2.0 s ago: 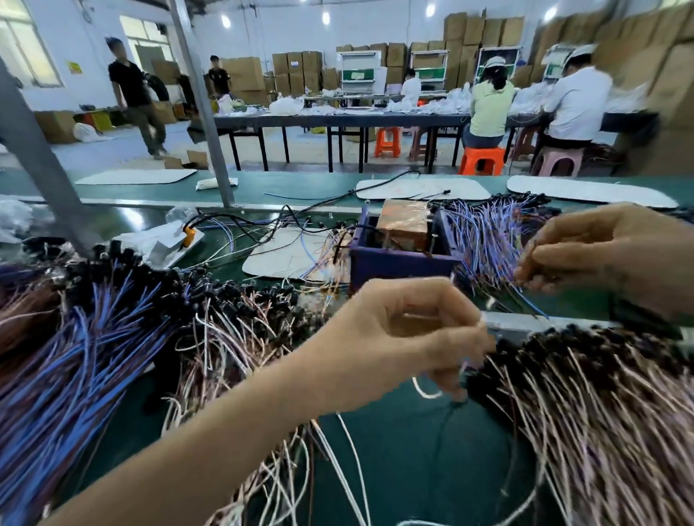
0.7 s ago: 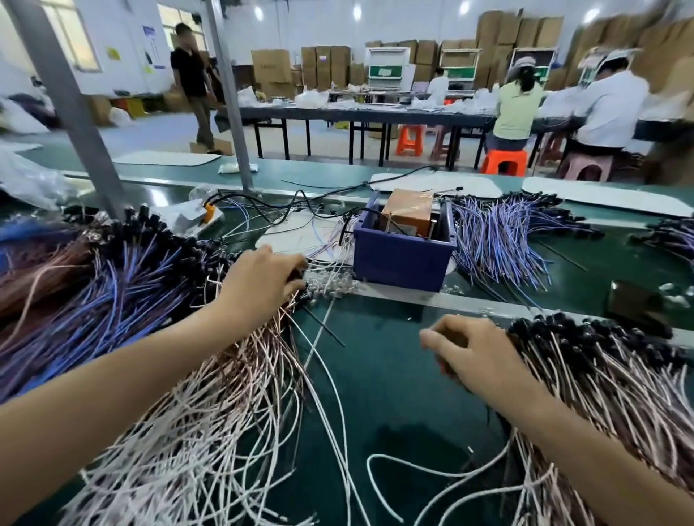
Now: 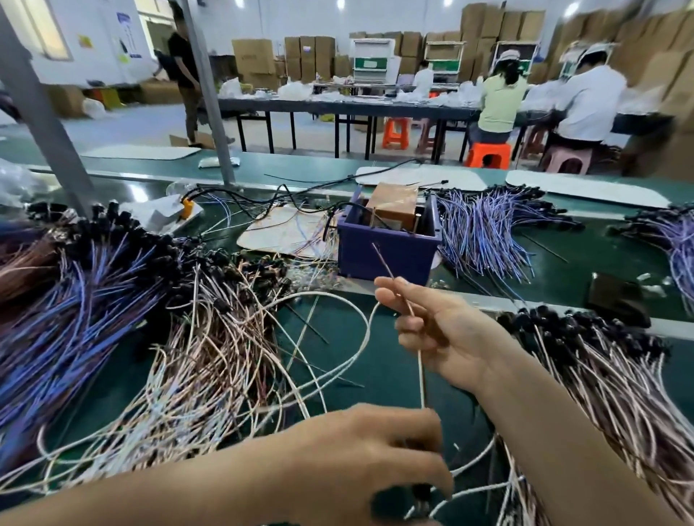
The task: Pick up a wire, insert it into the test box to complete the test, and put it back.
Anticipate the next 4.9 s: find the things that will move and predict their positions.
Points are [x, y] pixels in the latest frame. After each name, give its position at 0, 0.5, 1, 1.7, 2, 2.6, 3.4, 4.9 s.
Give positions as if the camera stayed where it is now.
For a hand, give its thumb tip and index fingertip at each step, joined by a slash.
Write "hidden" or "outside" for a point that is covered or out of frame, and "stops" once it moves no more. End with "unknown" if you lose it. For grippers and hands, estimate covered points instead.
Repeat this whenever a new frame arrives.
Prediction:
white and brown wire with black socket: [421, 380] [477, 357] [476, 343] [456, 322] [457, 269] [427, 275] [428, 273] [434, 266]
left hand: [442, 506]/[451, 476] [354, 359]/[356, 360] [398, 300]/[416, 322] [367, 203]/[374, 216] [366, 221]/[362, 234] [361, 233]/[357, 247] [360, 236]/[356, 252] [373, 223]/[372, 239]
right hand: [391, 283]/[375, 288] [465, 247]/[446, 250] [492, 241]/[478, 243] [464, 269]/[454, 284] [448, 227]/[439, 221] [419, 244]/[415, 247] [415, 242]/[410, 248] [416, 242]/[411, 251]

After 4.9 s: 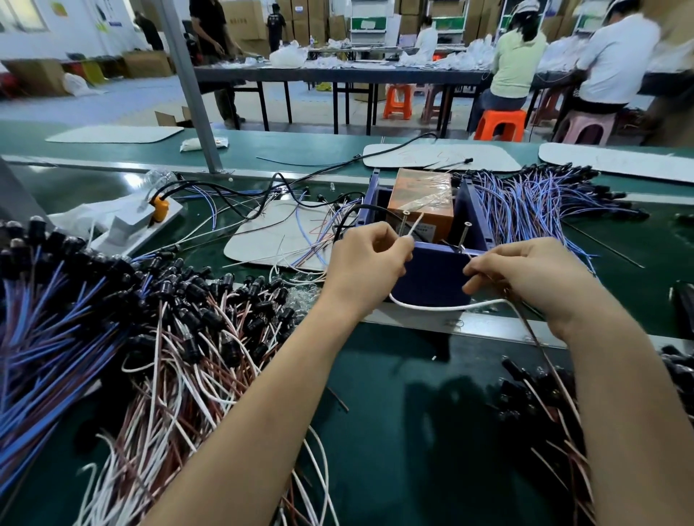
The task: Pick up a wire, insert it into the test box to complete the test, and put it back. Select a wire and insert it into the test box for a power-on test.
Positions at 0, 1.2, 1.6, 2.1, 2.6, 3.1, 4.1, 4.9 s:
white and brown wire with black socket: [501, 302] [649, 488] hidden hidden hidden hidden hidden hidden
white and brown wire with black socket: hidden hidden hidden hidden [395, 460] [408, 359] [445, 437] [515, 376]
left hand: [409, 237]/[408, 261] outside/[678, 511] outside/[615, 495] [326, 445]/[317, 405] [375, 399]/[384, 395] [310, 352]/[305, 370] [327, 467]/[342, 451] [475, 405]/[496, 409]
right hand: [469, 261]/[463, 275] [620, 430]/[617, 416] [517, 402]/[515, 392] [340, 417]/[350, 414] [357, 419]/[351, 429] [416, 354]/[416, 395] [562, 283]/[550, 327] [564, 295]/[546, 321]

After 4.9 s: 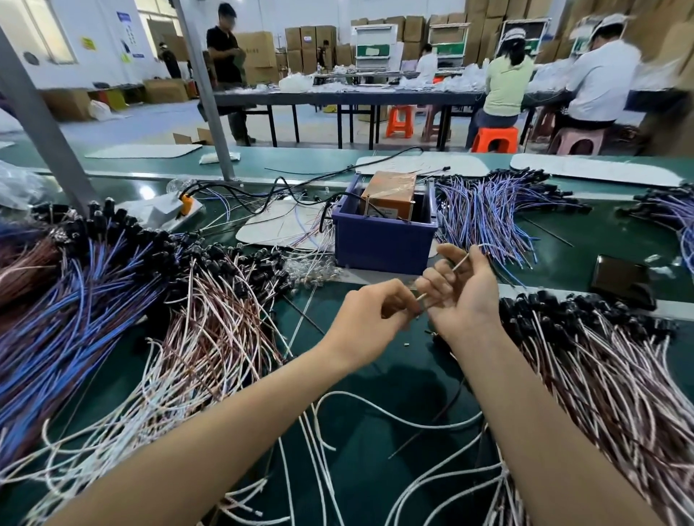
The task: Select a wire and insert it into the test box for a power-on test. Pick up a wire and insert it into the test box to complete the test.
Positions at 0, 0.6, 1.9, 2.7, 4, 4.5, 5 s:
white and brown wire with black socket: [428, 293] [434, 289] [359, 314] [359, 317] [367, 286] [517, 299] [465, 372]
left hand: [404, 315]/[414, 313] [386, 306]/[383, 302] [371, 231]/[368, 226] [364, 230]/[365, 224] [383, 201]/[377, 188] [437, 353]/[446, 355] [443, 374]/[449, 355]
right hand: [465, 243]/[441, 251] [524, 230]/[470, 220] [419, 232]/[412, 236] [414, 237]/[407, 239] [431, 213]/[423, 216] unknown

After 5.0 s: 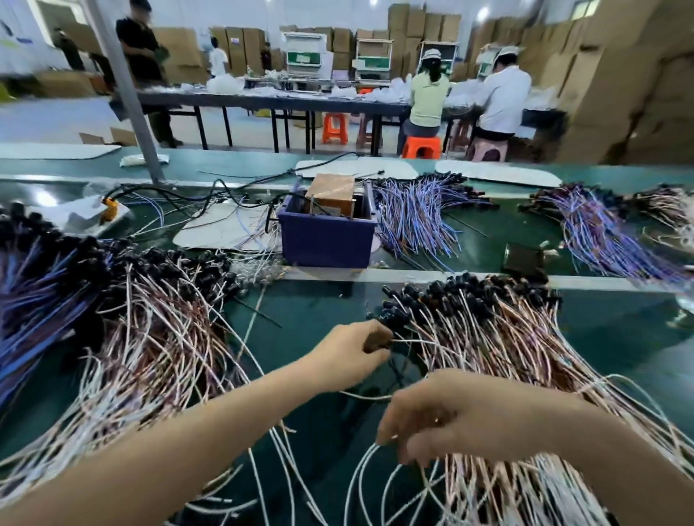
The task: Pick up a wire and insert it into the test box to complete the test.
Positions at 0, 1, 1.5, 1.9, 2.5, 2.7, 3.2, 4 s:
white and brown wire with black socket: hidden [193, 218] [351, 277] [335, 264] [341, 288] [351, 296] [364, 270] [365, 273]
left hand: [389, 350]/[392, 333] [223, 224]/[216, 199] [367, 368]/[366, 339] [299, 184]/[322, 180] [169, 166]/[194, 178] [250, 198]/[268, 210] [295, 211]/[299, 220] [298, 208]/[299, 219]
right hand: [400, 450]/[375, 448] [297, 326]/[296, 339] [330, 206]/[321, 197] [312, 237]/[312, 242] [373, 281]/[368, 266] [382, 277]/[378, 266] [347, 228]/[347, 231] [359, 221]/[358, 227]

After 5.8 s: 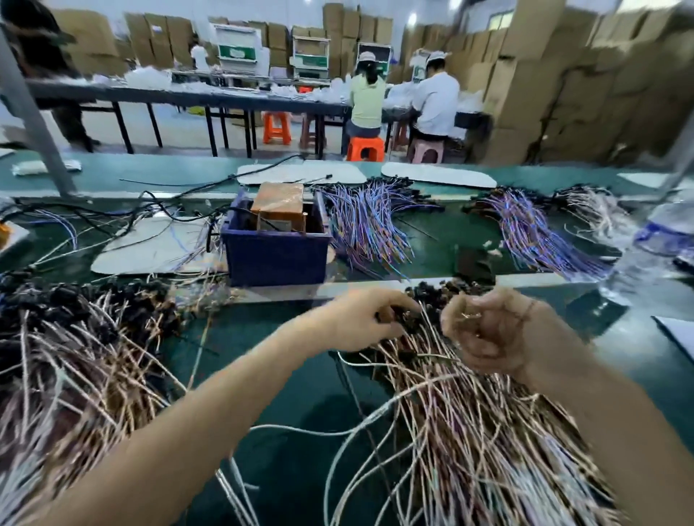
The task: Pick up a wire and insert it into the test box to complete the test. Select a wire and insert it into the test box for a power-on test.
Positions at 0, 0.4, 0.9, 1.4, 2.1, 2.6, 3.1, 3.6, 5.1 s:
white and brown wire with black socket: [425, 331] [423, 352] hidden hidden hidden hidden hidden hidden hidden
white and brown wire with black socket: hidden hidden hidden hidden [216, 347] [310, 260] [352, 234] [332, 280] [324, 304]
left hand: [405, 323]/[422, 308] [401, 362]/[413, 355] [334, 307]/[361, 275] [141, 317]/[139, 308] [233, 343]/[221, 324] [225, 306]/[237, 312] [172, 183]/[194, 164] [197, 208]/[213, 204] [247, 225]/[245, 232]
right hand: [454, 305]/[442, 317] [444, 371]/[424, 397] [387, 393]/[388, 333] [251, 375]/[254, 343] [231, 335]/[226, 337] [394, 236]/[394, 227] [449, 257]/[439, 253] [415, 273]/[415, 279] [330, 229]/[330, 233]

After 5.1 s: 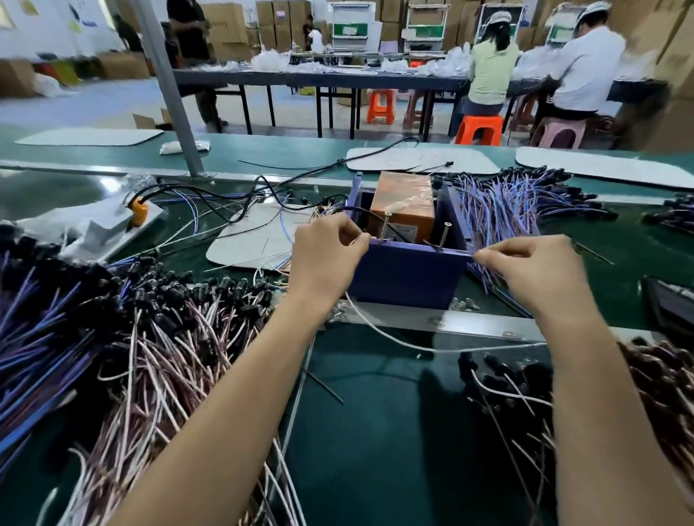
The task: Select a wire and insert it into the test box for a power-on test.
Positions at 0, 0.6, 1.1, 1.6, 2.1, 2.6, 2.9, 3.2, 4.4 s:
left hand: [365, 232]/[361, 240] [364, 232]/[369, 228] [367, 242]/[367, 247] [368, 254]/[368, 254] [369, 257]/[370, 259] stops
right hand: [474, 249]/[474, 254] [462, 237]/[461, 249] [464, 241]/[462, 250] [462, 246]/[458, 253] [463, 249]/[458, 256] [466, 254]/[460, 261] [462, 258]/[457, 264] [442, 257]/[446, 264] [435, 261]/[432, 269]

